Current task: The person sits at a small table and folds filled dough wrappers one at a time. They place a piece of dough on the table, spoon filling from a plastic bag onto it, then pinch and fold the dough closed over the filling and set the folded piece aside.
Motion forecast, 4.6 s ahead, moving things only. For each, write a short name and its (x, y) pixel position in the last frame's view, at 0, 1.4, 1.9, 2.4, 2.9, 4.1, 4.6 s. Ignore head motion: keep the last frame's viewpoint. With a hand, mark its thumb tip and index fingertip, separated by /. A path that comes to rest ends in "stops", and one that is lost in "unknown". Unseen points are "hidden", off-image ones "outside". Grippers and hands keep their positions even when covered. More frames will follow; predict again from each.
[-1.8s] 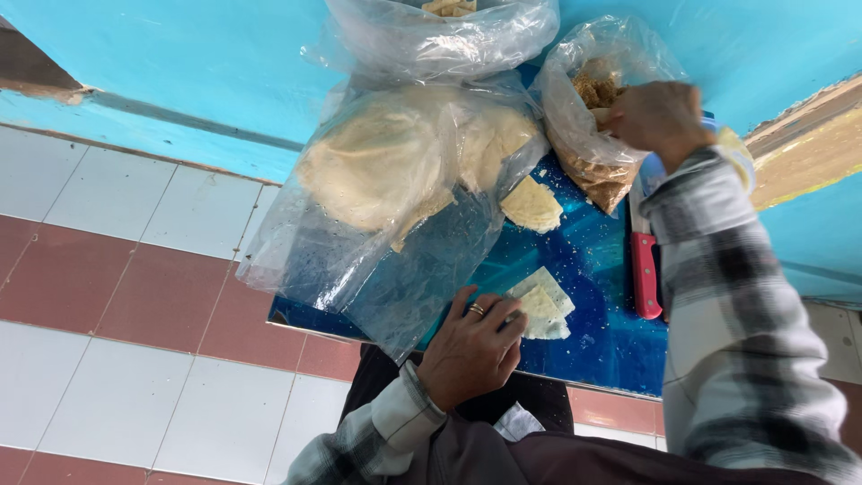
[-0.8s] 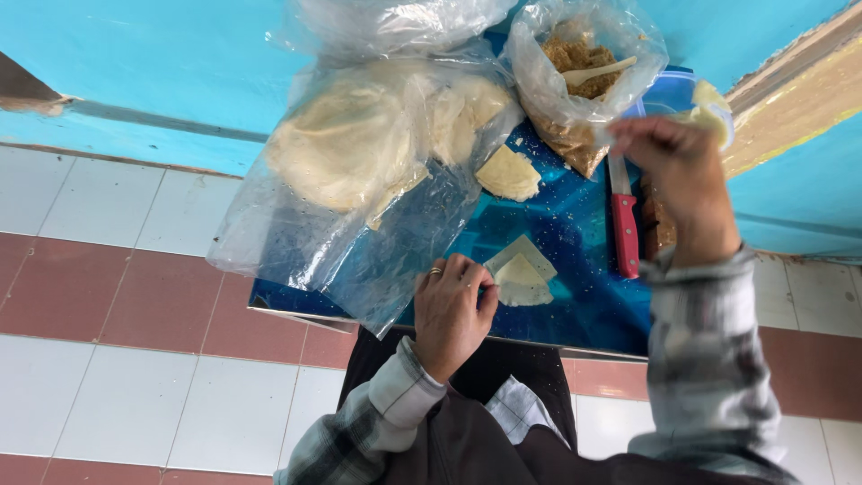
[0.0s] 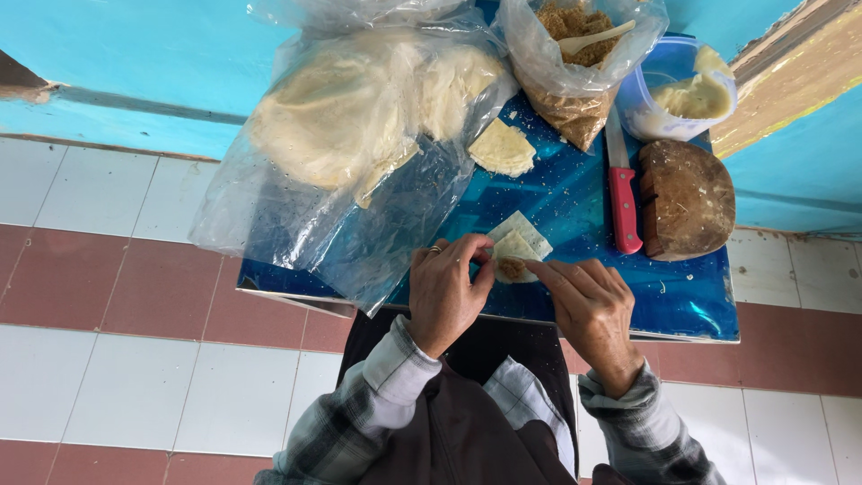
small white plastic spoon: (525, 268) (681, 216) stops
left hand: (492, 264)/(487, 244) (505, 269)/(506, 252) (500, 266)/(506, 245) (502, 272)/(504, 262) (503, 248)/(501, 246) (504, 268)/(505, 250) (506, 249)/(504, 236)
right hand: (551, 278)/(534, 259) (545, 274)/(558, 264) (533, 266)/(550, 254) (532, 264)/(549, 253) (513, 275)/(522, 250) (511, 258)/(519, 247) (515, 256)/(520, 245)

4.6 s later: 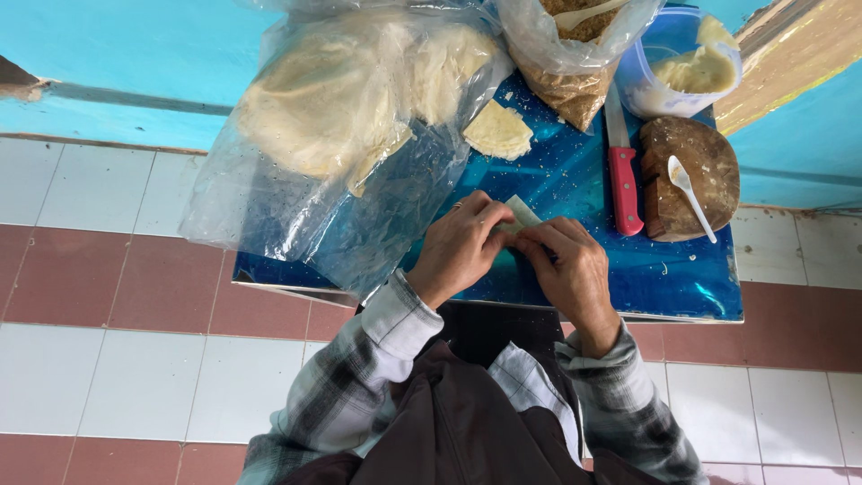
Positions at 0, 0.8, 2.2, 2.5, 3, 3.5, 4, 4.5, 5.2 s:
left hand: (508, 236)/(505, 222) (506, 227)/(505, 221) (499, 222)/(495, 219) (507, 227)/(504, 216) (510, 219)/(503, 214) (502, 219)/(497, 220) (494, 209)/(494, 207) (490, 204)/(491, 200) (497, 248)/(507, 234)
right hand: (517, 243)/(522, 231) (521, 227)/(526, 217) (513, 223)/(517, 209) (512, 230)/(514, 213) (523, 209)/(525, 195) outside (503, 140)/(509, 126) (507, 126)/(509, 120) (641, 105)/(670, 81)

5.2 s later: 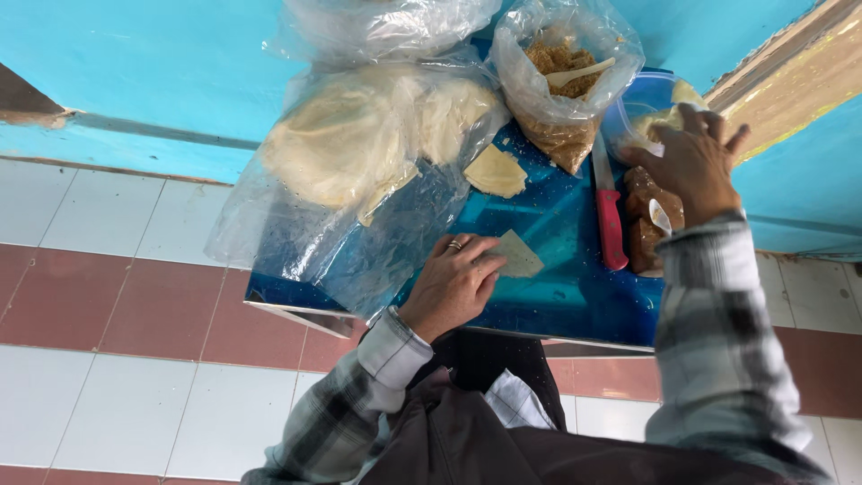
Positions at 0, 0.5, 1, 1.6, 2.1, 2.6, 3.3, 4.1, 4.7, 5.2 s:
small white plastic spoon: (663, 221) (663, 221) (663, 221) (663, 221) (663, 221) (663, 221) (663, 221) (548, 63) (598, 69) (561, 217)
cream plastic spoon: (579, 73) (579, 73) (579, 73) (579, 73) (579, 73) (561, 77) (570, 83) stops
left hand: (494, 277)/(502, 265) (496, 273)/(499, 262) (494, 277)/(496, 263) (492, 277)/(494, 265) (491, 276)/(496, 262) (492, 278)/(496, 263) (491, 276)/(491, 267) (491, 277)/(493, 264) (484, 261)/(470, 257) (481, 263)/(468, 258)
right hand: (622, 152)/(647, 133) (651, 149)/(650, 135) (553, 255)/(526, 233) (554, 253)/(521, 240) (633, 161)/(650, 151) (588, 65)/(592, 72) (680, 155)/(691, 153) (577, 57)/(578, 65) (616, 65)/(611, 70) (580, 225)/(575, 217)

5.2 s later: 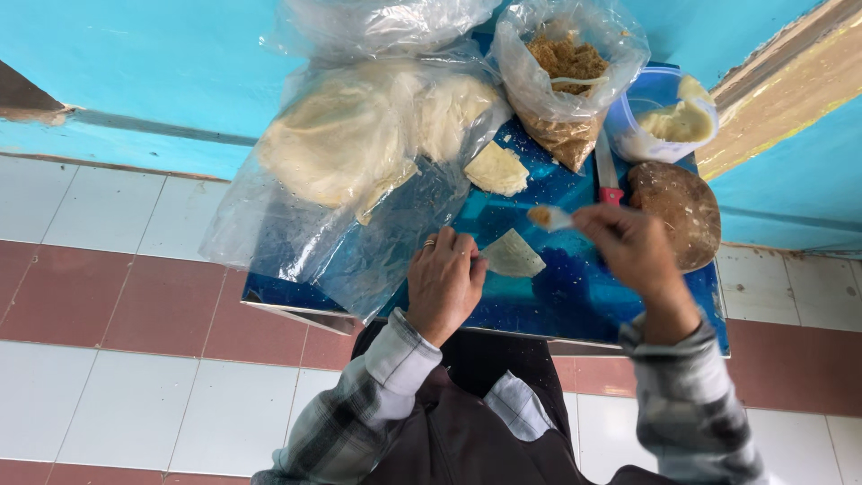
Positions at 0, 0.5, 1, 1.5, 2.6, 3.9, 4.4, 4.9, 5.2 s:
small white plastic spoon: (566, 220) (535, 257) (537, 258) (539, 261) (537, 261) hidden (576, 81) stops
left hand: (484, 262)/(471, 257) (496, 266)/(479, 254) (516, 257)/(509, 250) (512, 267)/(506, 258) (505, 282)/(515, 262) (484, 269)/(481, 266) (487, 267)/(478, 264) (485, 268)/(475, 263) (498, 268)/(487, 254)
right hand: (585, 225)/(579, 217) (544, 257)/(545, 248) (547, 261)/(549, 252) (548, 264)/(550, 255) (548, 263)/(548, 254) (566, 80)/(558, 85) (539, 270)/(550, 263) (535, 263)/(542, 260) (535, 264)/(546, 253)

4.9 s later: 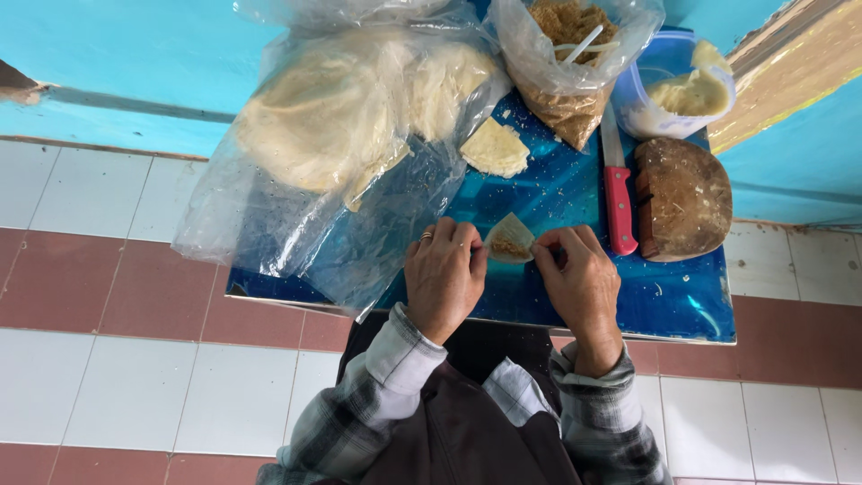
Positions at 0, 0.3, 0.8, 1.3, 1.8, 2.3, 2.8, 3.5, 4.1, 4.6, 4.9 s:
fan-shaped dough wrapper: (509, 240) (513, 239) (509, 239) (509, 229) (508, 227) (513, 225) (513, 223) (513, 214) (533, 130) hidden hidden
left hand: (484, 252)/(473, 247) (497, 251)/(485, 237) (494, 261)/(501, 239) (498, 234)/(500, 234) (499, 227)/(498, 212) (505, 230)/(503, 227) (496, 224)/(500, 226) (504, 214)/(510, 202) (483, 183)/(496, 168) (488, 189)/(497, 176) (468, 173)/(470, 156)
right hand: (536, 245)/(544, 242) (536, 246)/(547, 235) (518, 265)/(527, 240) (512, 244)/(517, 232) (515, 252)/(513, 242) (517, 246)/(521, 232) (518, 235)/(526, 221) (519, 231)/(521, 205) (548, 132)/(552, 121) outside (501, 173)/(503, 148)

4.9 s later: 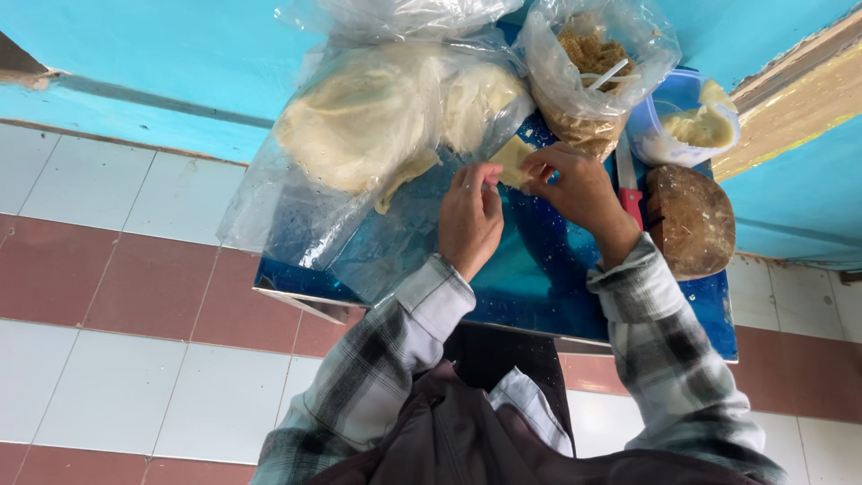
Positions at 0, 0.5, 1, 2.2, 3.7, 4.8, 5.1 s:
thin pale dough wrapper: (513, 162) (511, 161) (508, 159) (512, 160) (558, 272) (546, 286) (548, 292)
left hand: (492, 187)/(495, 171) (435, 181)/(418, 142) (372, 216)/(342, 191) (514, 199)/(516, 178) (555, 277)/(547, 262) (555, 298)/(557, 294) (553, 304)/(557, 298)
right hand: (520, 189)/(523, 166) (519, 165)/(524, 158) (517, 162)/(521, 157) (523, 161)/(526, 153) (574, 266)/(565, 267) (570, 290)/(581, 277) (560, 298)/(572, 286)

